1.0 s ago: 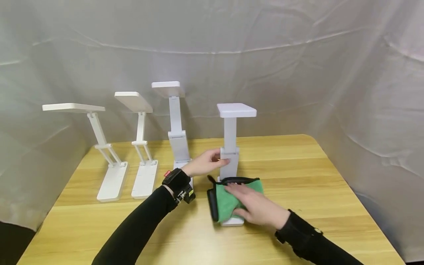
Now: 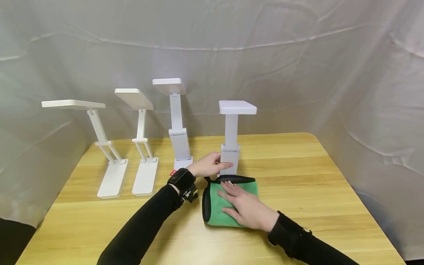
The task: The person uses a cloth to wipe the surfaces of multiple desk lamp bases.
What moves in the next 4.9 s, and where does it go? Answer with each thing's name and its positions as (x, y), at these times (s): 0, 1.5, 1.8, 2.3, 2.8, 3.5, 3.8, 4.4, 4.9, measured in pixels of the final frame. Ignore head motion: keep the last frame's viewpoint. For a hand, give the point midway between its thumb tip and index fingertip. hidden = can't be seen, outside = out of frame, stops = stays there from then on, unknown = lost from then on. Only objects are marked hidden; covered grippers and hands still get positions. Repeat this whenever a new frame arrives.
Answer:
white folding desk lamp with flat stem: (231, 149) (230, 151) (230, 151) (229, 152) (221, 154) (212, 158) stops
green cloth with black trim: (230, 202) (236, 218) (234, 203) (242, 213) (239, 210) (248, 197) (248, 195) (244, 198) (244, 195)
left hand: (234, 163) (234, 165) (233, 165) (231, 168) (225, 170) (221, 170) (222, 165) stops
right hand: (222, 202) (229, 218) (226, 200) (235, 207) (231, 211) (239, 196) (239, 191) (235, 191) (234, 187)

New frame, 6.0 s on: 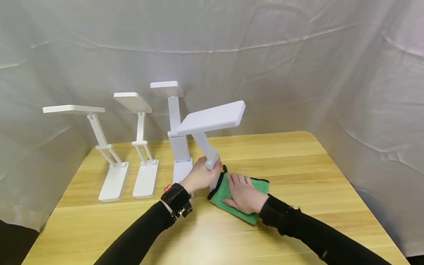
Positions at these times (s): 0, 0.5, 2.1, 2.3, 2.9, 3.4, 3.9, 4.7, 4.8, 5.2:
green cloth with black trim: (239, 196) (257, 204) (242, 186) (243, 186) (243, 187) (261, 196) (263, 198) (254, 192) (251, 191) (244, 197)
right hand: (227, 187) (243, 193) (228, 181) unknown

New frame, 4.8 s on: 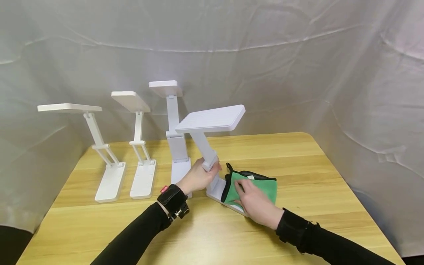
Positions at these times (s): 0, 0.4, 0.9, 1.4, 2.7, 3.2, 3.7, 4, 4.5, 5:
green cloth with black trim: (250, 191) (242, 197) (242, 197) (248, 197) (239, 193) (246, 195) (241, 198) (237, 193) (245, 203) (232, 192)
right hand: (235, 193) (229, 200) (229, 192) (238, 189) (227, 195) (232, 195) (230, 202) (226, 194) (233, 203) (221, 195)

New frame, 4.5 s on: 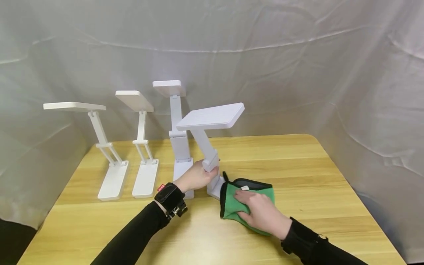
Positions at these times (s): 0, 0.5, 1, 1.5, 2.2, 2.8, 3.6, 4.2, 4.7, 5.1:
green cloth with black trim: (247, 205) (234, 194) (249, 202) (240, 201) (241, 202) (234, 196) (236, 195) (237, 203) (251, 210) (240, 197)
right hand: (235, 204) (223, 196) (238, 202) (231, 205) (232, 203) (227, 197) (229, 194) (230, 203) (241, 208) (232, 195)

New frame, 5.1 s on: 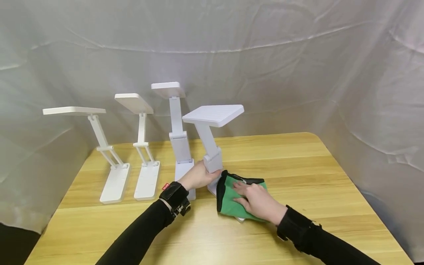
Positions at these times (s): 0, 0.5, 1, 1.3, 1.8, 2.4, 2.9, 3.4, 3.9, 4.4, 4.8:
green cloth with black trim: (242, 197) (242, 207) (257, 210) (242, 202) (252, 211) (258, 207) (246, 199) (244, 205) (257, 208) (251, 199) (243, 206)
right hand: (234, 196) (232, 206) (246, 205) (233, 201) (242, 210) (248, 203) (238, 199) (235, 204) (246, 206) (242, 197) (234, 206)

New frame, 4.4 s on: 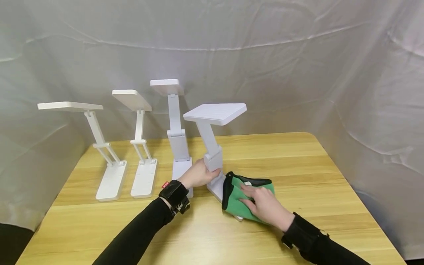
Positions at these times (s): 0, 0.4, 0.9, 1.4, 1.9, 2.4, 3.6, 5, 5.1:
green cloth with black trim: (248, 197) (240, 205) (257, 207) (248, 196) (240, 199) (252, 209) (247, 209) (245, 195) (238, 192)
right hand: (239, 195) (232, 205) (246, 204) (239, 193) (232, 198) (241, 207) (236, 212) (234, 190) (229, 188)

